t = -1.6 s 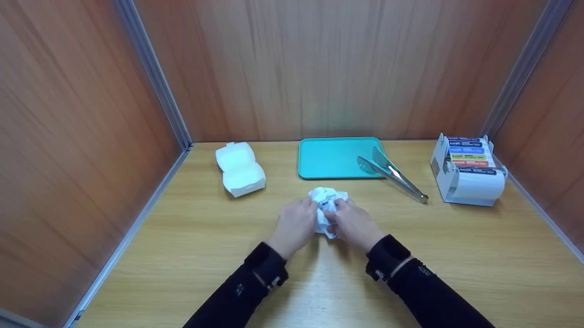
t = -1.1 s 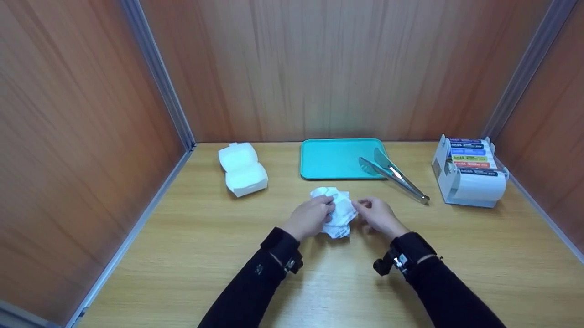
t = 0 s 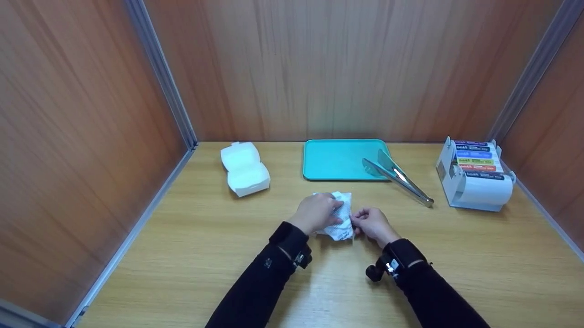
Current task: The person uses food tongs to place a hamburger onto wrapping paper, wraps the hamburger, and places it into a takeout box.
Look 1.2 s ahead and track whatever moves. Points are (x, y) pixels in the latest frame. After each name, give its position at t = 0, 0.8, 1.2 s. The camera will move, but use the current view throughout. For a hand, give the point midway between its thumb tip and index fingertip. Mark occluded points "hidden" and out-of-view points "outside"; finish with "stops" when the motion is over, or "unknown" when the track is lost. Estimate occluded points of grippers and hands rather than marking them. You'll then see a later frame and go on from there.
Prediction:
right hand: (348, 220) (363, 213) (438, 176)

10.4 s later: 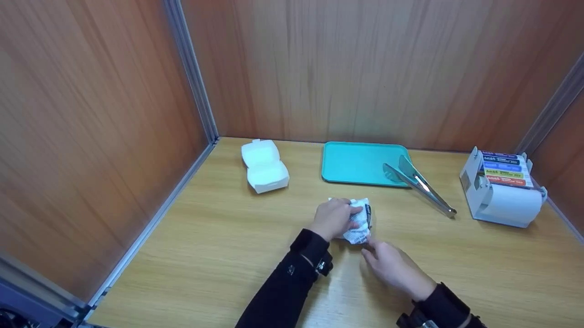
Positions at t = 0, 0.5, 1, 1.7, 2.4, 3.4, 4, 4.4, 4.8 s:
hamburger wrapped in white paper: (357, 220) (357, 221) (356, 220) (352, 219) (355, 218) (406, 223) stops
clamshell takeout box: (265, 166) (265, 166) (265, 166) (265, 166) (265, 166) (266, 165) (273, 171) (287, 180) (312, 189)
left hand: (357, 216) (356, 216) (357, 216) (347, 216) (347, 225) (264, 190) (270, 198) (282, 209) (306, 220)
right hand: (363, 245) (359, 239) (358, 237) (352, 206) (350, 213) (396, 219) (403, 220) stops

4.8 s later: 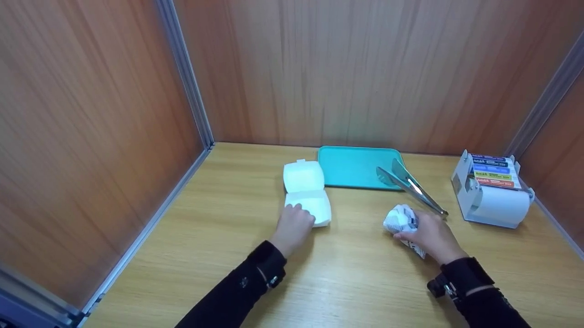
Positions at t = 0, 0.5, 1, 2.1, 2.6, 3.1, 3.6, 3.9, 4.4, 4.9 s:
hamburger wrapped in white paper: (402, 223) (403, 223) (402, 223) (417, 229) (420, 231) (396, 211) (348, 210) (345, 227) stops
clamshell takeout box: (307, 193) (332, 205) (347, 211) stops
left hand: (301, 224) (323, 238) (338, 243) (400, 223) (406, 221) (379, 208) (334, 210) (331, 229) (321, 222) (327, 228)
right hand: (399, 222) (399, 224) (400, 223) (417, 233) (421, 233) (396, 210) (352, 210) (345, 225) (365, 219) (359, 231)

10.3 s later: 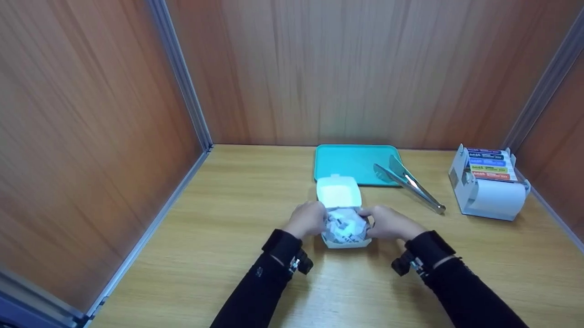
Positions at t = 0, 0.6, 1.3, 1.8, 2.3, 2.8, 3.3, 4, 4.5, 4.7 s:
clamshell takeout box: (342, 210) (343, 210) (346, 210) (346, 222) (347, 223) (346, 224) (348, 224) stops
left hand: (317, 227) (318, 188) (317, 181) (325, 196) (327, 204) (328, 219) (328, 221) (331, 227) stops
right hand: (358, 222) (359, 194) (368, 183) (365, 199) (360, 205) (357, 214) (356, 217) (359, 225) stops

